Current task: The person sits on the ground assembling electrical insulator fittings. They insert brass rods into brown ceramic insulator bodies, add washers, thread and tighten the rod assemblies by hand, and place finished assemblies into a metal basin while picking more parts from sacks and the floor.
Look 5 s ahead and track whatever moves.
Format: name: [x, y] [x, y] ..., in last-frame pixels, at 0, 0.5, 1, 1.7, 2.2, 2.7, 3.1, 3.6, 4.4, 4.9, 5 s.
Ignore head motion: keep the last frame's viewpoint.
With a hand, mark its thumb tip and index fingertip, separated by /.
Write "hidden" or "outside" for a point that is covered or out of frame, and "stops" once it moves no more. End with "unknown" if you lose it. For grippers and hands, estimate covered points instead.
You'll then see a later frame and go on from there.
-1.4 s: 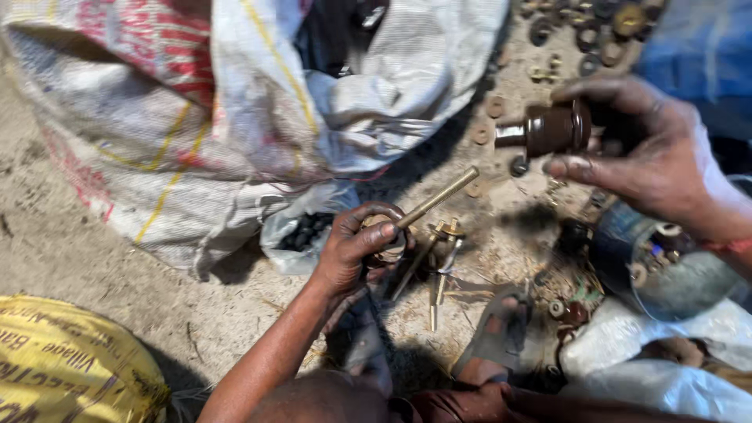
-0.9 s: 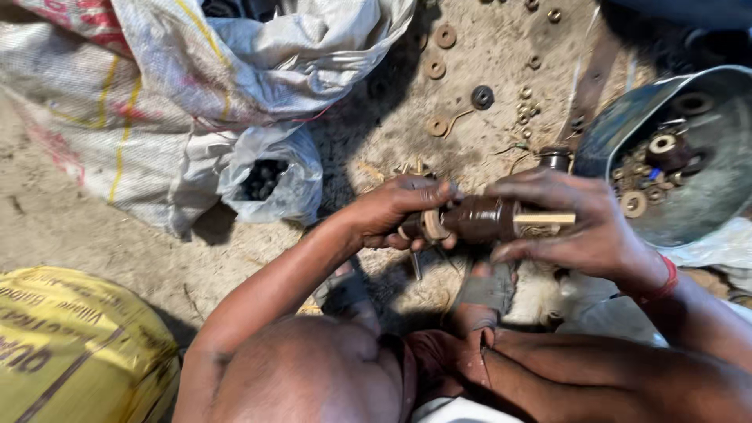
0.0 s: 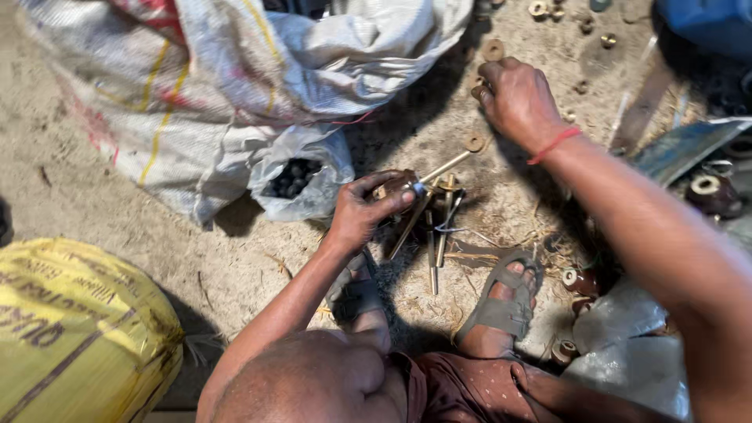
brass rod with base fitting: [437, 173] [433, 153] [426, 167] [434, 162] [304, 122] [331, 119] [311, 120] [404, 135] [371, 158] [197, 192] [233, 183]
brown ceramic insulator body: [397, 192] [393, 173] [385, 182] [392, 181] [287, 168] [305, 158] [293, 166] [368, 171] [338, 180] [211, 201] [232, 189]
tan fibre washer: hidden [490, 104] [467, 154] [416, 170] [290, 148] [317, 139] [298, 143] [389, 150] [347, 174] [345, 169] [344, 168]
dull metal washer: hidden hidden hidden hidden hidden hidden hidden [440, 97] [358, 166] [206, 195] [233, 188]
left hand: [408, 197]/[403, 177] [397, 180]/[396, 160] [392, 197]/[386, 166] [396, 192]/[394, 168] [262, 177]/[281, 134] [283, 172]/[298, 135] [267, 175]/[295, 134] [357, 169]/[366, 155] [316, 199]/[342, 154] [187, 220]/[219, 162] [203, 215]/[235, 158]
right hand: [481, 96]/[480, 75] [477, 114]/[483, 95] [477, 165]/[470, 140] [566, 28]/[542, 48] [479, 148]/[478, 123] [470, 140]/[471, 114] [457, 119]/[459, 107] [445, 96]/[442, 80] [397, 140]/[400, 108] [310, 175]/[306, 170] [317, 178]/[310, 172]

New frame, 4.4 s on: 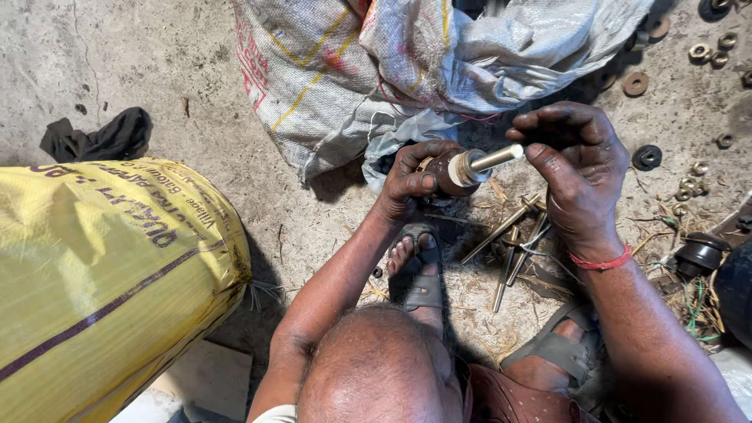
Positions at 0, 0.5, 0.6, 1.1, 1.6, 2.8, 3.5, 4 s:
brass rod with base fitting: [488, 161] [327, 150] [358, 151] [494, 148] [528, 169] [565, 169] [561, 136] [576, 144]
brown ceramic insulator body: [448, 174] [336, 162] [355, 157] [442, 162] [471, 178] [507, 190] [500, 169] [509, 170]
tan fibre washer: [458, 170] [459, 165] [459, 164] [461, 158] [490, 175] [529, 180] [521, 157] [537, 158]
dull metal washer: [472, 166] [333, 155] [356, 155] [473, 154] [502, 173] [537, 176] [530, 152] [544, 154]
black rubber bush: hidden hidden hidden [545, 136] [579, 162] [548, 174] [540, 146] [553, 151]
small metal washer: hidden hidden hidden hidden hidden [639, 58] [550, 140] [566, 147]
small brass nut: hidden hidden hidden hidden hidden hidden [707, 136] [653, 133]
left hand: [426, 185]/[456, 151] [314, 173]/[352, 129] [326, 173]/[364, 129] [426, 172]/[442, 144] [461, 184]/[469, 158] [500, 183]/[508, 176] [494, 163]/[505, 151] [503, 172]/[508, 156]
right hand: [533, 147]/[548, 116] [411, 164]/[409, 158] [414, 169]/[409, 162] [555, 156]/[558, 119] [588, 183]/[594, 155] [637, 55]/[645, 46] [677, 125]/[691, 115] [658, 147]/[666, 129]

